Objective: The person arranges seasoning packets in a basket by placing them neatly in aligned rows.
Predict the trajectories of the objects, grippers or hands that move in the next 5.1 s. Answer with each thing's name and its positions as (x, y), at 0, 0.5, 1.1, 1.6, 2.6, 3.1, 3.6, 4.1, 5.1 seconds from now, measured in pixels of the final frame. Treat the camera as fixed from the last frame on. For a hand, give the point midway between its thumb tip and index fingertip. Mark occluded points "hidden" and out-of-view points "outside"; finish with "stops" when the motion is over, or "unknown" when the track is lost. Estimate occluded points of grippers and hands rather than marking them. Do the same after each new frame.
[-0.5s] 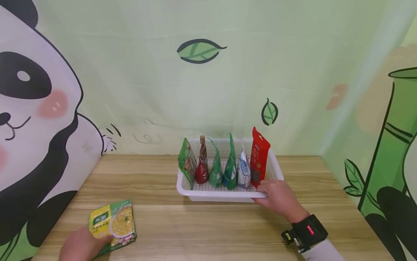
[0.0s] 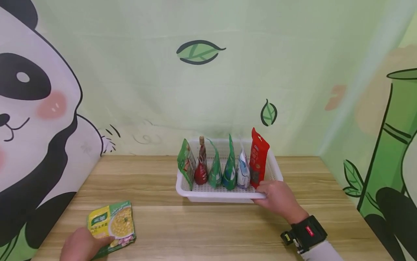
yellow and green corn soup packet: (112, 228) (114, 226) (124, 194) (149, 176) (206, 187) (221, 190) (226, 184) (223, 179) (210, 181)
left hand: (109, 235) (110, 230) (123, 199) (149, 184) (198, 189) (212, 191) (207, 183) (228, 185) (211, 182)
right hand: (247, 192) (247, 192) (247, 193) (245, 193) (227, 195) (221, 197) (223, 192) (221, 197) (218, 196)

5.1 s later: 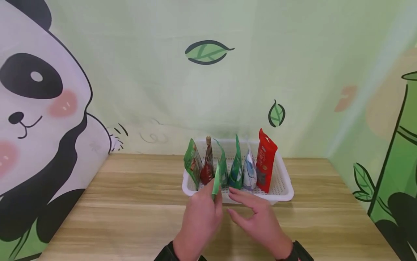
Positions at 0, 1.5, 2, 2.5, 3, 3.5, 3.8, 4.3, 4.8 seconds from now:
yellow and green corn soup packet: (218, 181) (171, 148) (171, 144) (182, 142) (193, 145) (201, 154) (207, 156) (208, 158) (207, 159)
left hand: (217, 183) (173, 157) (172, 144) (182, 136) (190, 141) (200, 147) (204, 151) (204, 159) (204, 164)
right hand: (225, 196) (255, 194) stops

